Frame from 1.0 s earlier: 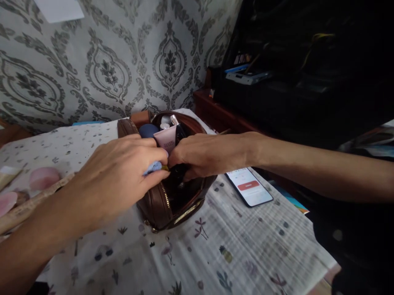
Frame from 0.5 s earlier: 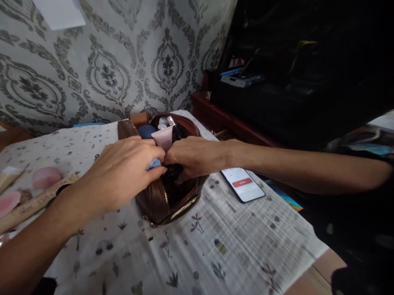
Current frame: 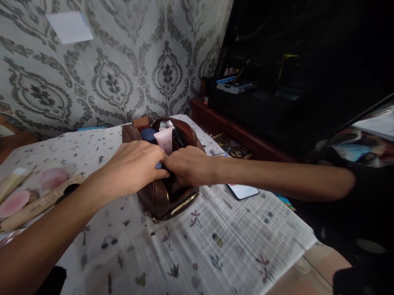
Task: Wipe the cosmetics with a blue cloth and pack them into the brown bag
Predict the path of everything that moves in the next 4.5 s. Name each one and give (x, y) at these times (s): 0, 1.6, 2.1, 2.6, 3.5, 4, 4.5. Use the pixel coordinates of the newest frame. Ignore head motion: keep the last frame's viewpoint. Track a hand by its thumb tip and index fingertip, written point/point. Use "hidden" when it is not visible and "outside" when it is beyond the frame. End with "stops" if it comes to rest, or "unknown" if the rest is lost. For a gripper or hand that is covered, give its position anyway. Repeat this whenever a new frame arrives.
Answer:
blue cloth: (159, 166) hidden (137, 158) (132, 158) (136, 200) (139, 225) (133, 223)
small dark bottle with pink cap: hidden (164, 164) (162, 161) (159, 158) (155, 151) (155, 151) hidden
left hand: (165, 171)/(159, 168) (148, 184)/(147, 189) (150, 158)/(150, 157) (141, 159)/(142, 153) unknown
right hand: (171, 186)/(165, 166) (177, 174)/(160, 164) (169, 175)/(158, 164) (158, 168)/(150, 162) (201, 210)/(182, 211) (199, 224)/(176, 225) (120, 265)/(111, 273)

